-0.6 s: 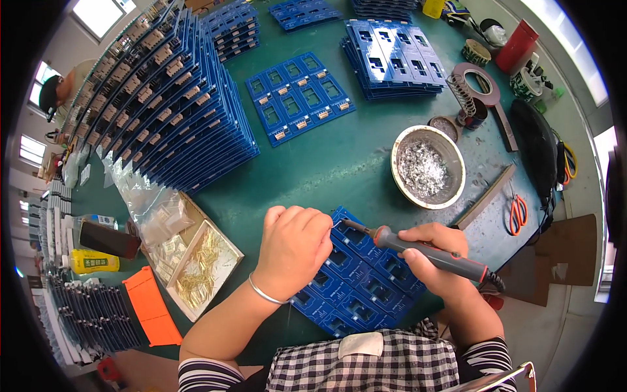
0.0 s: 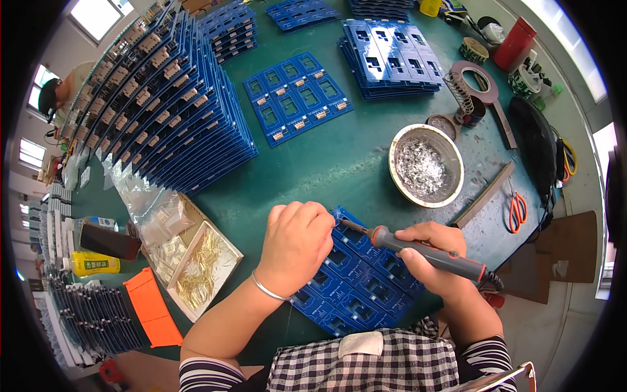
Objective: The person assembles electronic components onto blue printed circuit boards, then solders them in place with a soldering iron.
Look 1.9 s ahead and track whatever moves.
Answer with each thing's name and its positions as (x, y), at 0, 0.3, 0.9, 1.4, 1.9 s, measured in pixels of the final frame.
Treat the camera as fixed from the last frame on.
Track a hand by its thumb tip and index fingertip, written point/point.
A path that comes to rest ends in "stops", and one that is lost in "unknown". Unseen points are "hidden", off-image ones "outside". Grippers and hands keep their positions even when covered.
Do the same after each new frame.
gray and red soldering iron: (415, 251) (416, 251) (433, 249) (441, 245) (395, 271)
thin solder wire: (336, 223) (336, 229) (334, 232) (350, 258) (369, 287)
left hand: (326, 231)/(329, 225) (325, 237)/(328, 231) (325, 241)/(328, 233) (339, 262)/(342, 256) (349, 289)/(349, 284)
right hand: (399, 254)/(400, 236) (400, 257)/(401, 238) (420, 251)/(421, 232) (419, 282)/(424, 242) (381, 283)/(383, 280)

